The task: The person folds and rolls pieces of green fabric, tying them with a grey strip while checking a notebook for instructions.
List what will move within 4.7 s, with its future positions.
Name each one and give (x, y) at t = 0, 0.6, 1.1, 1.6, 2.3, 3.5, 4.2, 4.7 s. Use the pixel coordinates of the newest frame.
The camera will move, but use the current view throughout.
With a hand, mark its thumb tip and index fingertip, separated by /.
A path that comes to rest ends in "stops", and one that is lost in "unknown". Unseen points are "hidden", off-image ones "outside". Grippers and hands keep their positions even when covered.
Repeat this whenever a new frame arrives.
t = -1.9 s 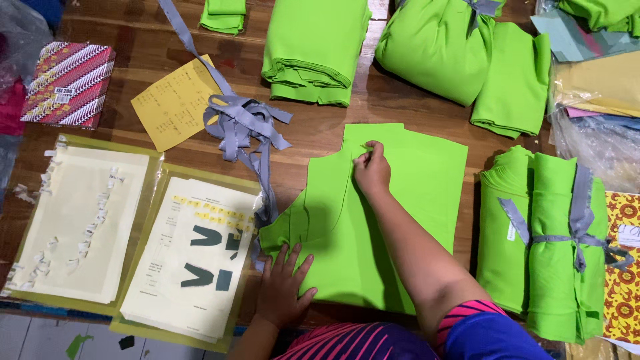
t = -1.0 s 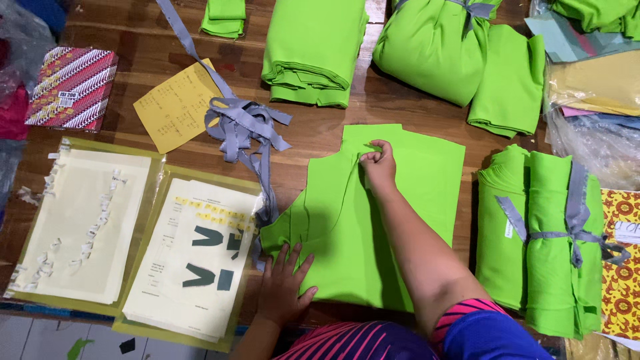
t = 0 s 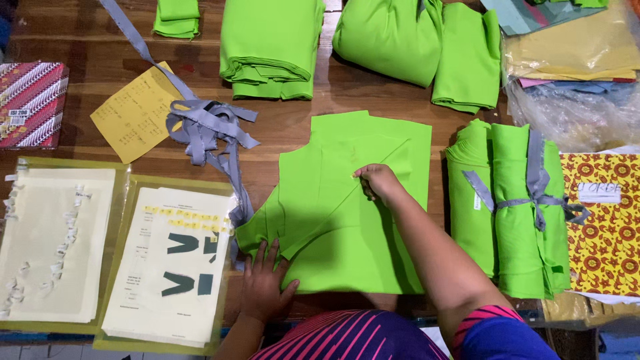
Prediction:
right hand: (365, 176)/(355, 176) (353, 175)/(364, 172) (392, 160)/(404, 154) (405, 191)/(413, 196) (377, 200)/(383, 191) (218, 238)/(221, 235) (338, 211)/(336, 210) (382, 209)/(386, 207)

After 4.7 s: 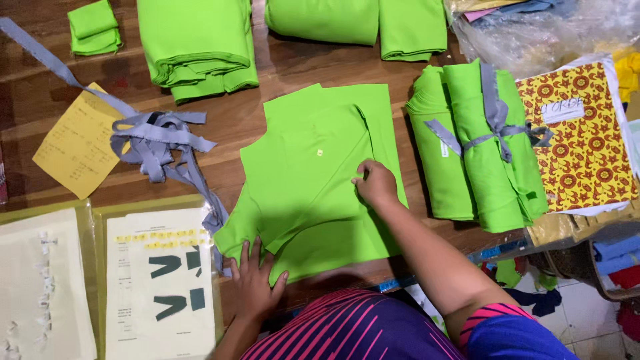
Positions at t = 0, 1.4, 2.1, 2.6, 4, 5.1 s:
green fabric pieces (first stack): (320, 188) (325, 184) (328, 185) (328, 190) (325, 194) (329, 160)
left hand: (286, 273)/(272, 258) (271, 262)/(260, 242) (284, 283)/(284, 256) (273, 279)/(282, 269) (298, 259)/(294, 262) (295, 179)/(294, 172)
right hand: (356, 180)/(359, 177) (377, 199)/(389, 169) (404, 230)/(407, 210) (409, 230)/(415, 230) (377, 265)/(355, 249) (348, 198)/(333, 182)

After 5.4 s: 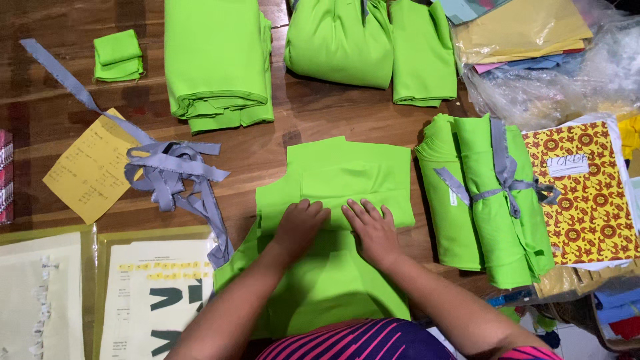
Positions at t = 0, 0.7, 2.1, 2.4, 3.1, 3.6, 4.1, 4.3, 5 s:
green fabric pieces (first stack): (338, 194) (331, 168) (288, 256) (272, 269) (250, 266) (211, 283) (196, 300) (192, 296) (271, 256)
green fabric pieces (second stack): (322, 282) (322, 282) (339, 236) (362, 220) (361, 215) stops
grey fabric strip: hidden hidden hidden hidden hidden hidden (212, 171) (171, 160) (245, 301)
left hand: (319, 222)/(325, 212) (333, 219)/(333, 206) (285, 242)/(291, 236) (252, 251)/(275, 258) (241, 252)/(256, 255) (180, 298)/(215, 278) (164, 317)/(210, 292) (160, 312)/(208, 283) (271, 291)/(274, 287)
right hand: (355, 231)/(344, 209) (345, 186)/(340, 166) (336, 264)/(333, 234) (371, 233)/(368, 214) (286, 257)/(281, 235) (265, 210)/(259, 204) (222, 172)/(219, 173) (199, 155)/(197, 155) (250, 311)/(200, 298)

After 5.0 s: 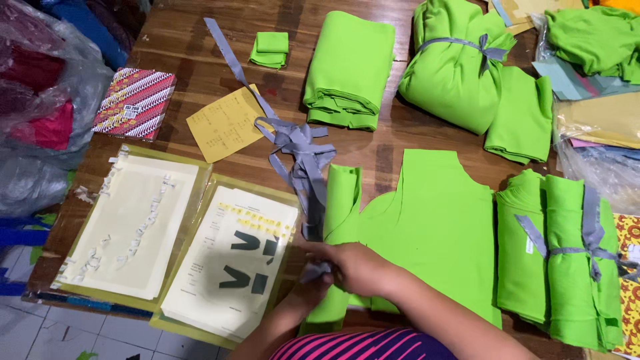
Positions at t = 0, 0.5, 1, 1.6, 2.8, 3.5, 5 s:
green fabric pieces (first stack): (335, 245) (329, 252) (334, 251) (353, 289) (355, 256) (370, 260) (351, 268)
grey fabric strip: (316, 268) (332, 257) (346, 271) (361, 267) (365, 264) (331, 253) (355, 257)
left hand: (329, 274)/(330, 273) (300, 243)/(319, 247) (317, 247)/(333, 250) (367, 276)/(358, 277) (360, 280)/(334, 244) (370, 263)/(359, 277) (347, 276)/(340, 278)
right hand: (335, 269)/(300, 242) (345, 264)/(342, 262) (365, 272)/(364, 275) (370, 280)/(367, 272) (393, 274)/(396, 271) (321, 244)/(319, 239) (363, 276)/(363, 274)

